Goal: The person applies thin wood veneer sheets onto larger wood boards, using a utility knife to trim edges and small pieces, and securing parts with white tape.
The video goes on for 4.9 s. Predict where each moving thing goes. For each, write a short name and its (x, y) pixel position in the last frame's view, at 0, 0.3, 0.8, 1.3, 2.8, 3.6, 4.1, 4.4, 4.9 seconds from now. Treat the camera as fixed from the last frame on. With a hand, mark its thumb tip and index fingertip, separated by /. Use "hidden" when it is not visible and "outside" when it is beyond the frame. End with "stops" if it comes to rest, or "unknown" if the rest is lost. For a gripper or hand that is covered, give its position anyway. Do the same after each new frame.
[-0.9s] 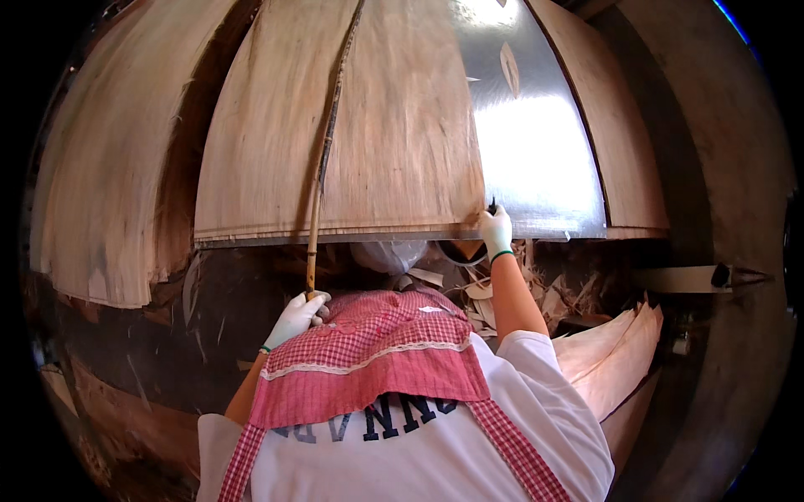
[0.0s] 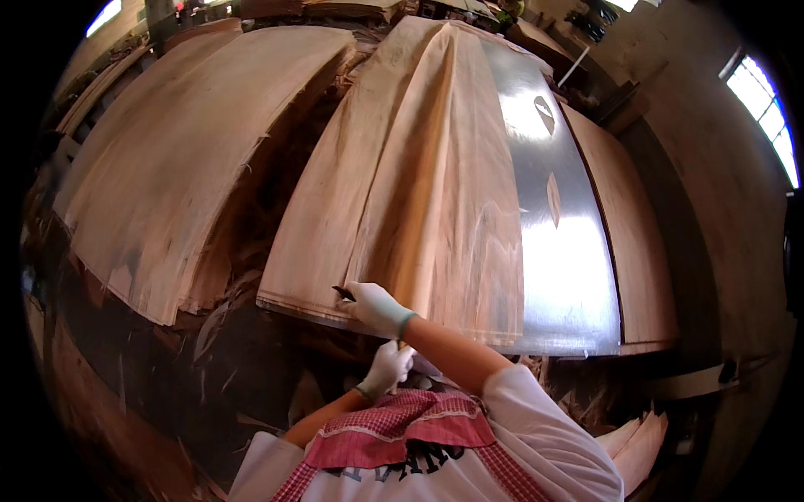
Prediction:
long bamboo stick: (400, 345) (361, 338) (341, 308) (534, 397) (578, 351) (598, 351) (628, 264) (611, 246) (536, 238)
large thin wood veneer sheet: (421, 182) (414, 175) (390, 175) (385, 198) (488, 199) (529, 214) (558, 225) (546, 213) (538, 241)
small black utility knife: (343, 294) (406, 251) (363, 217) (547, 299) (580, 355) (596, 362) (630, 386) (605, 354) (616, 345)
left hand: (410, 347)/(409, 352) (374, 337)/(370, 344) (357, 327)/(355, 329) (226, 332)/(250, 310) (367, 314)/(370, 316) (476, 337)/(471, 319) (468, 336)/(463, 318) (472, 333)/(466, 315) (513, 339)/(505, 342)
right hand: (343, 299)/(350, 294) (389, 257)/(402, 257) (347, 215)/(348, 225) (532, 299)/(526, 303) (575, 360)/(583, 355) (594, 364)/(598, 367) (627, 387)/(631, 388) (604, 352)/(604, 353) (537, 362)/(532, 358)

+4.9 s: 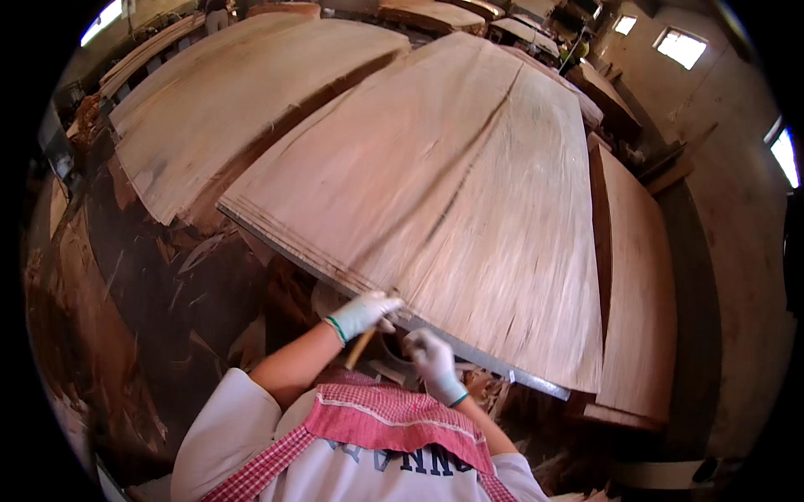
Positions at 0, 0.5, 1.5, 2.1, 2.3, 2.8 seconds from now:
long bamboo stick: (450, 203) (415, 194) (298, 145) (283, 144) (281, 147) (288, 137)
large thin wood veneer sheet: (452, 207) (480, 210) (437, 189) stops
small black utility knife: (563, 383) (581, 380) hidden hidden hidden hidden
left hand: (399, 303)/(396, 308) (326, 335)/(322, 339) (228, 258)/(218, 258) (209, 246)/(204, 242) (215, 245)/(209, 238) (218, 237)/(212, 233)
right hand: (421, 341)/(419, 336) (576, 374)/(582, 372) (558, 408)/(555, 415) (539, 399)/(538, 406) (529, 399)/(531, 406) (519, 381)/(517, 388)

